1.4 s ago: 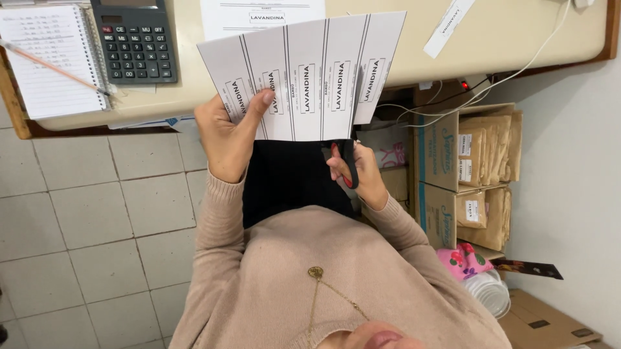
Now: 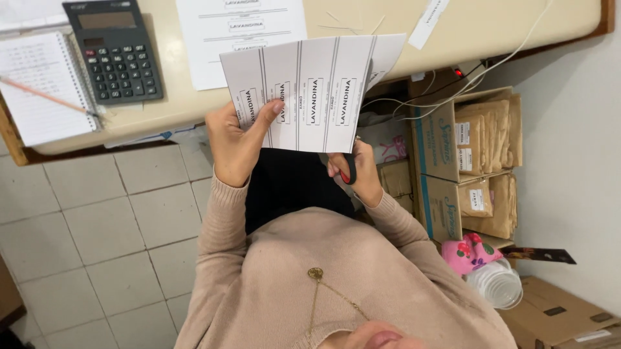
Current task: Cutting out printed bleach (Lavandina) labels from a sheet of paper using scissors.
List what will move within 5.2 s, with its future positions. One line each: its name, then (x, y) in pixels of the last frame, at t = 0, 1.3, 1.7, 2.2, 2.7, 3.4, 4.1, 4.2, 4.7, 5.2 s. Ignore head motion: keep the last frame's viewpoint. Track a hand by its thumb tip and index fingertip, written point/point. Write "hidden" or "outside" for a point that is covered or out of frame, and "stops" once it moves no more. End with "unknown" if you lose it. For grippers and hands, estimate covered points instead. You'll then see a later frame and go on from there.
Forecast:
stiff sheet of Lavandina labels: (299, 93) outside outside outside (283, 31) (286, 40) stops
black and red scissors: (351, 141) (426, 21) (425, 10) (373, 94) (356, 121) stops
single Lavandina label strip: (384, 60) outside (447, 9) stops
left hand: (279, 103)/(273, 99) outside outside outside (268, 37)/(259, 38) (271, 47)/(261, 43) (272, 50)/(263, 52) stops
right hand: (329, 147)/(328, 151) (403, 32)/(403, 50) (405, 29)/(405, 49) (364, 124)/(353, 112) (352, 159)/(343, 146) (346, 156)/(344, 145) (346, 156)/(344, 144) (346, 157)/(344, 144) (345, 156)/(344, 144) (344, 152)/(347, 145)

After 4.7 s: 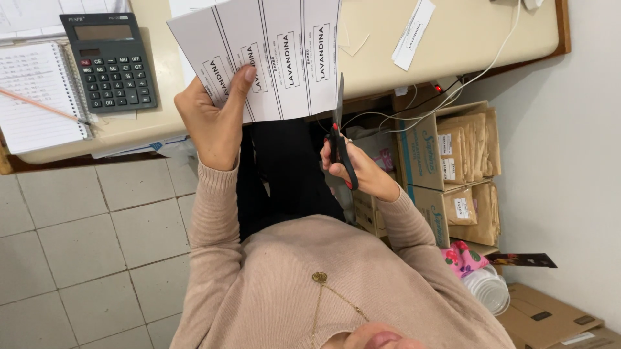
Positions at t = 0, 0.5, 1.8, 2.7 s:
stiff sheet of Lavandina labels: (265, 62) (263, 60) (285, 71) (293, 74)
left hand: (251, 69)/(243, 70) (250, 68)/(241, 69) (270, 82)/(263, 81) (275, 84)/(267, 85)
right hand: (327, 169)/(325, 156) (325, 164)/(328, 158) (327, 157)/(332, 159) (326, 156)/(331, 160)

